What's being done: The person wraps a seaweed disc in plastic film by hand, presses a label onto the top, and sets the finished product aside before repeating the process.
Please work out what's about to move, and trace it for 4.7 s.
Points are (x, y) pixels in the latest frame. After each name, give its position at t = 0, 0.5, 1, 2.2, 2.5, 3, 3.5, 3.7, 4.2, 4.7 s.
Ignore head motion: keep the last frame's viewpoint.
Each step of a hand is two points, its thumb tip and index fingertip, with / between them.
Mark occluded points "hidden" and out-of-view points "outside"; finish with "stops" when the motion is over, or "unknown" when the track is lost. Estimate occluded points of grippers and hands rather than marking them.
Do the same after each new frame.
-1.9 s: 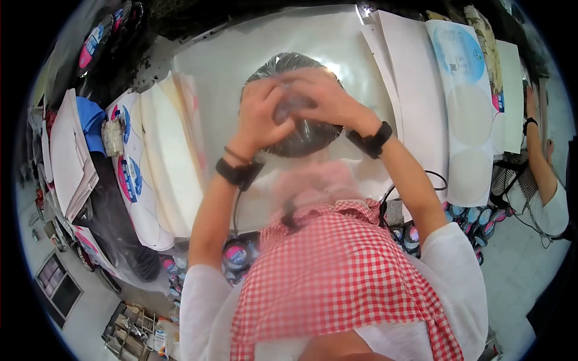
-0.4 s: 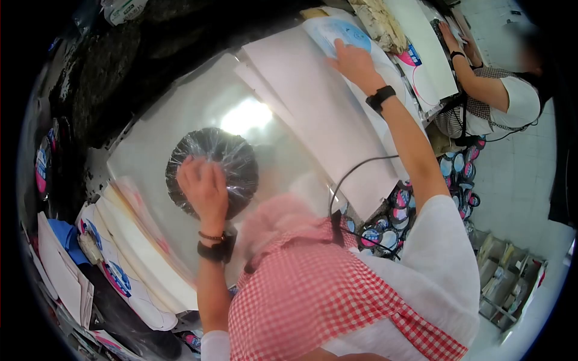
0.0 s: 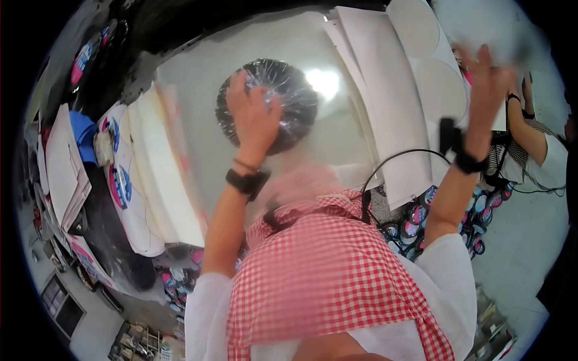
plastic-wrapped seaweed disc: (267, 106) (267, 108) (263, 107) (239, 95) (265, 121) (268, 120) (265, 118) (263, 117) (263, 117) hidden
round light blue label: (479, 27) (261, 104) (257, 106) hidden hidden hidden hidden hidden hidden hidden
round pink and blue label: (120, 186) (120, 186) (120, 186) (120, 186) (121, 186) (108, 192) (227, 121) (257, 115) (260, 112) hidden
left hand: (275, 95)/(263, 88) (280, 122)/(275, 103) (284, 115)/(267, 91) (193, 156)/(191, 150) (133, 182)/(128, 182) (105, 213)/(104, 209) (242, 159)/(230, 135) (271, 147)/(264, 124) (232, 122)/(214, 101) (128, 306)/(79, 242)
right hand: (476, 46)/(471, 30) (290, 130)/(273, 106) (267, 79)/(257, 70) (273, 137)/(265, 113) (256, 130)/(247, 98) (263, 120)/(260, 87) (292, 117)/(300, 84) (297, 118)/(300, 84) (306, 104)/(307, 82) outside

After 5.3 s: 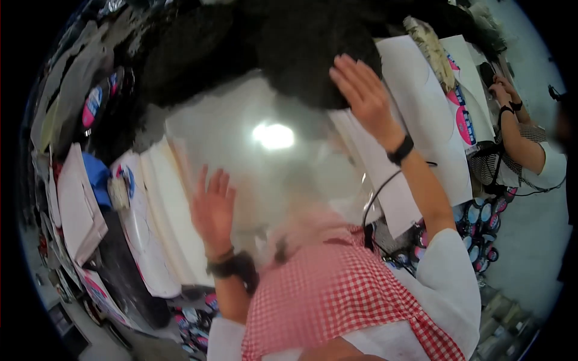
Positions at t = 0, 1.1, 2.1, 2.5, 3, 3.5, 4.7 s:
dark seaweed disc: (318, 56) (270, 164) (269, 168) (270, 174) (269, 159) (265, 156) (269, 162)
clear plastic film sheet: (266, 167) (266, 167) (275, 184) (277, 184) (272, 157) (267, 151) (266, 152)
left hand: (187, 196)/(203, 164) (236, 187)/(235, 178) (258, 234)/(254, 233) (252, 179)/(243, 180) (276, 170)/(254, 155) (276, 168)/(270, 158) (272, 160)/(257, 148)
right hand: (346, 87)/(333, 70) (261, 185)/(250, 165) (260, 186)/(250, 169) (283, 190)/(284, 185) (298, 190)/(304, 167) (279, 170)/(279, 148) (271, 171)/(268, 150)

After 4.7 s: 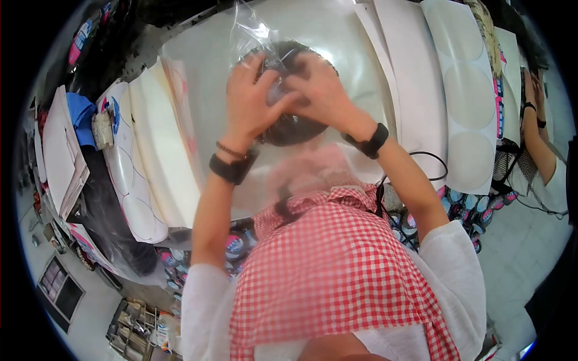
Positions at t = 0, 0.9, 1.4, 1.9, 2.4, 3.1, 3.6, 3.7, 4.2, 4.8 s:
clear plastic film sheet: (281, 81) (284, 92) (286, 90) (288, 88) (289, 89) (290, 89) (284, 86) (282, 88) stops
round light blue label: hidden hidden hidden (480, 170) (477, 168) (533, 202) (294, 74) (289, 78) (284, 82) (274, 95)
left hand: (292, 91)/(275, 74) (283, 82)/(293, 58) (300, 86)/(294, 76) (299, 79)/(293, 71) (298, 79)/(292, 71) (297, 76)/(291, 59) (297, 84)/(287, 63) (294, 85)/(285, 67) (290, 92)/(272, 54) (198, 101)/(207, 73)
right hand: (287, 104)/(288, 78) (297, 99)/(299, 62) (328, 115)/(333, 76) (435, 146)/(440, 136) (447, 164)/(451, 163) (524, 220)/(522, 218) (324, 107)/(298, 91) (315, 106)/(294, 90) (281, 71)/(281, 46) (247, 93)/(246, 66)

